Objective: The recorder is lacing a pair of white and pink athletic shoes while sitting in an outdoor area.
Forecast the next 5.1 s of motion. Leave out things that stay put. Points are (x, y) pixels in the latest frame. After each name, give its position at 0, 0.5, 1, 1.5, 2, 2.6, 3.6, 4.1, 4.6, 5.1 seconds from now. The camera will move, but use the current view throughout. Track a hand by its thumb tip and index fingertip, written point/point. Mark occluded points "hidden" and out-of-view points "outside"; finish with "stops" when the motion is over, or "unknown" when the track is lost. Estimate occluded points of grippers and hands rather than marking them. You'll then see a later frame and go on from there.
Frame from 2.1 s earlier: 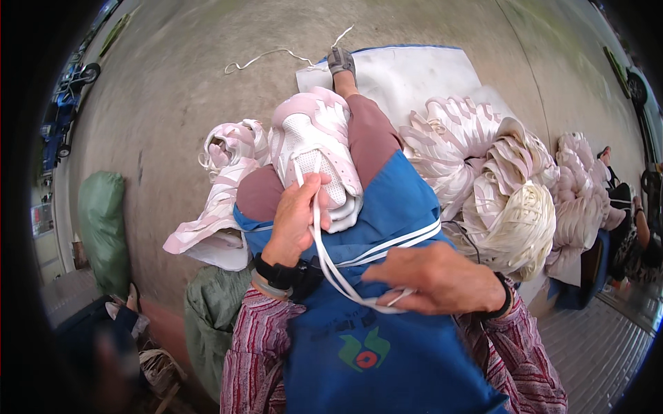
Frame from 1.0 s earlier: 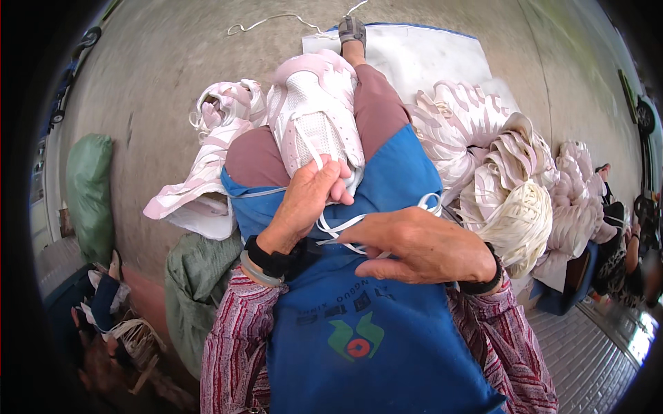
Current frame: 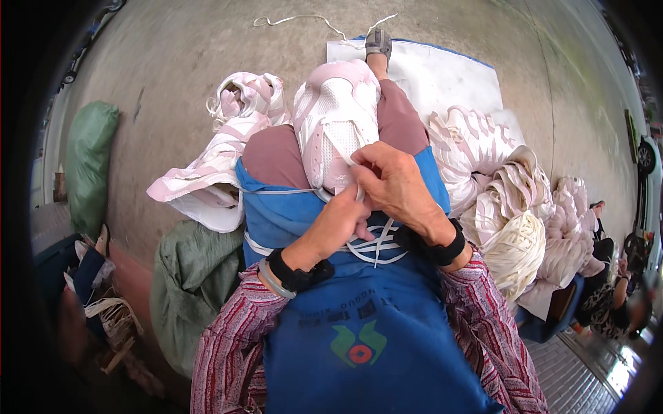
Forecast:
white flat shoelace: (347, 160) (351, 139) (336, 129) (340, 131) (345, 128) (346, 127) (340, 127) stops
left hand: (366, 199)/(376, 205) (316, 178)/(321, 202) (133, 228)/(134, 221) (130, 214)/(136, 201) (308, 141)/(299, 146) (302, 139)/(294, 146) (301, 142)/(292, 147) (274, 136)/(282, 124) (300, 158)/(305, 153) (301, 139)/(299, 140)
right hand: (358, 166)/(361, 162) (401, 141)/(392, 156) (450, 125)/(451, 131) (452, 127)/(449, 120) (394, 129)/(388, 123) (401, 139)/(394, 127) (429, 141)/(420, 135) (429, 202)/(418, 187) (413, 181)/(410, 176) (382, 125)/(382, 125)

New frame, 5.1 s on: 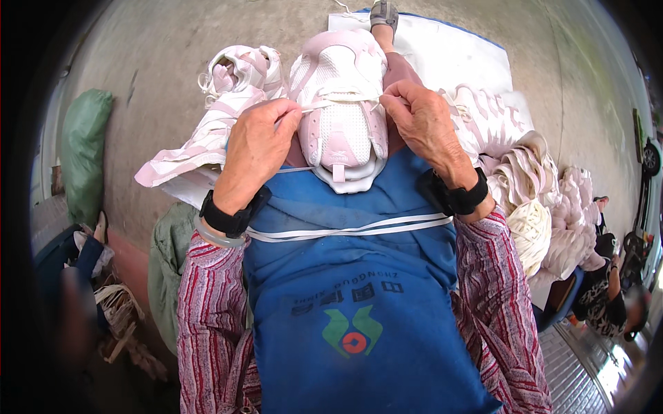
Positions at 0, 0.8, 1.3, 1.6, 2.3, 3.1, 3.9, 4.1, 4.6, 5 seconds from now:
white and pink shoe upper: (339, 109) (339, 109) (340, 107) (341, 107) (340, 103) (344, 88) (343, 91) (336, 97) (335, 100) (338, 102)
left hand: (298, 113)/(295, 114) (301, 101)/(295, 106) (304, 101)/(297, 103) (314, 104)/(304, 104) (324, 135)/(310, 109) (318, 133)/(313, 116) (321, 133)/(317, 115) (318, 124)/(312, 108) (309, 123)/(316, 103) (314, 123)/(318, 105)
right hand: (387, 99)/(388, 99) (382, 99)/(379, 98) (381, 99)/(376, 91) (378, 95)/(374, 86) (372, 128)/(379, 107) (355, 115)/(355, 99) (320, 134)/(324, 127) (332, 121)/(339, 115) (324, 113)/(329, 104) (329, 118)/(329, 111)

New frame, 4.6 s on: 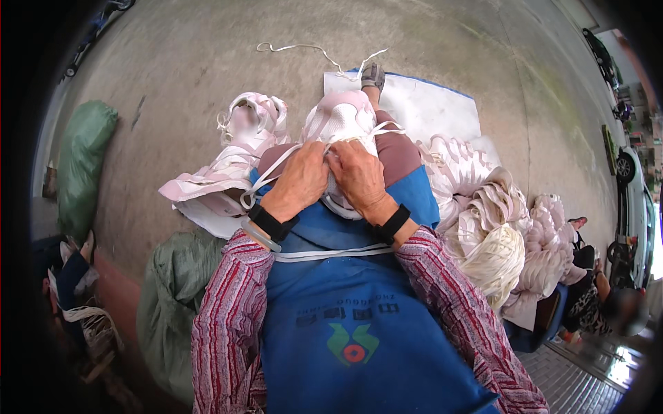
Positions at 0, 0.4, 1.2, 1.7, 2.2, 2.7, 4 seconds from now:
white flat shoelace: (342, 142) (345, 141) (368, 214) (375, 194) (379, 200) (362, 211) (343, 172)
left hand: (318, 165)/(324, 149) (323, 165)/(326, 151) (362, 160)/(376, 174) (437, 283)/(437, 273) (329, 166)/(328, 173) (324, 151)/(321, 150) (344, 181)/(339, 182)
right hand: (331, 158)/(335, 150) (334, 162)/(334, 156) (433, 318)/(423, 318) (386, 194)/(369, 208) (392, 213)/(382, 222) (373, 220)/(363, 231) (359, 152)/(362, 146)

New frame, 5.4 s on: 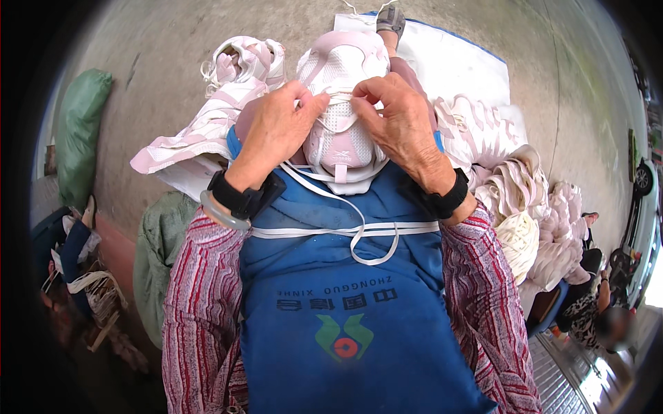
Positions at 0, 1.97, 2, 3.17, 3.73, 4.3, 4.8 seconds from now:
white flat shoelace: (336, 126) (336, 132) (337, 133) (368, 203) (356, 157) (334, 137) (348, 115)
left hand: (325, 94)/(304, 107) (319, 136)/(294, 158) (321, 141)/(296, 162) (377, 200)/(347, 215) (426, 249)/(398, 259) (267, 209)/(279, 237) (93, 231)/(95, 228)
right hand: (360, 101)/(359, 97) (371, 131)/(372, 101) (369, 135)/(371, 102) outside (361, 138)/(338, 145) (415, 125)/(402, 135) (459, 124)/(451, 125)

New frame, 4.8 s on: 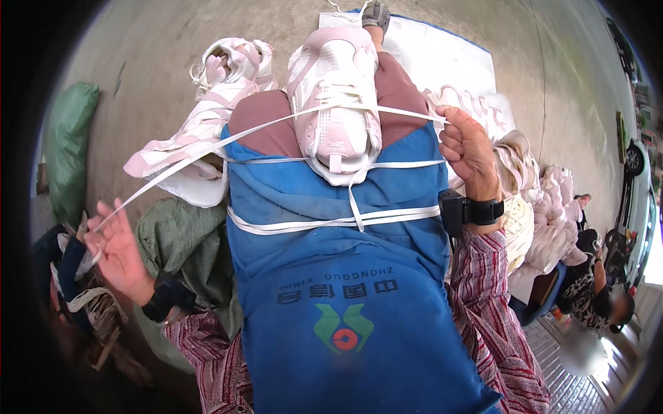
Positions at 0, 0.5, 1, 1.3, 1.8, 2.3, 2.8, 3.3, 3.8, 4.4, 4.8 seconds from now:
white flat shoelace: (342, 107) (338, 108) (342, 110) (345, 111) (352, 120) (341, 154) (347, 128) (335, 110) (337, 109) (347, 108) (334, 109)
left hand: (88, 242)/(91, 239) (259, 119)/(269, 104) (296, 129)/(285, 139) (282, 123)/(271, 130) (313, 150)/(316, 175) (349, 193)/(335, 198) (304, 171)/(309, 181) (170, 179)/(173, 187) (171, 177)/(169, 192) (170, 181)/(170, 192) (165, 183)/(166, 191)
right hand: (449, 111)/(441, 112) (439, 130)/(434, 132) (433, 133)/(429, 131) (445, 128)/(439, 126) (414, 205)/(401, 205) (384, 151)/(380, 148) (414, 108)/(402, 126) (444, 118)/(444, 136) (438, 129)/(441, 150) (562, 119)/(543, 168) (463, 134)/(455, 146)

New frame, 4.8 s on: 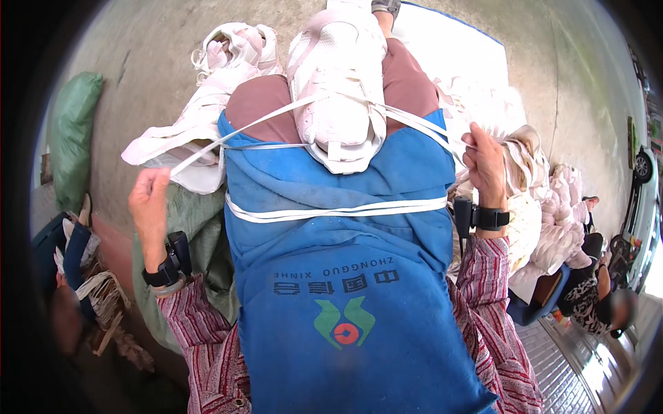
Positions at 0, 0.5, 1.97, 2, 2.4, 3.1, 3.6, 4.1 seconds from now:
left hand: (164, 170)/(165, 178) (238, 120)/(241, 102) (270, 108)/(263, 111) (270, 111)/(265, 110) (251, 84)/(251, 71) (300, 94)/(288, 111) (288, 89)/(282, 110) (275, 61)/(280, 55)
right hand: (474, 126)/(466, 138) (394, 113)/(390, 101) (429, 95)/(425, 89) (429, 94)/(425, 88) (409, 135)/(411, 120) (400, 106)/(400, 104) (391, 92)/(393, 97) (383, 90)/(386, 99)

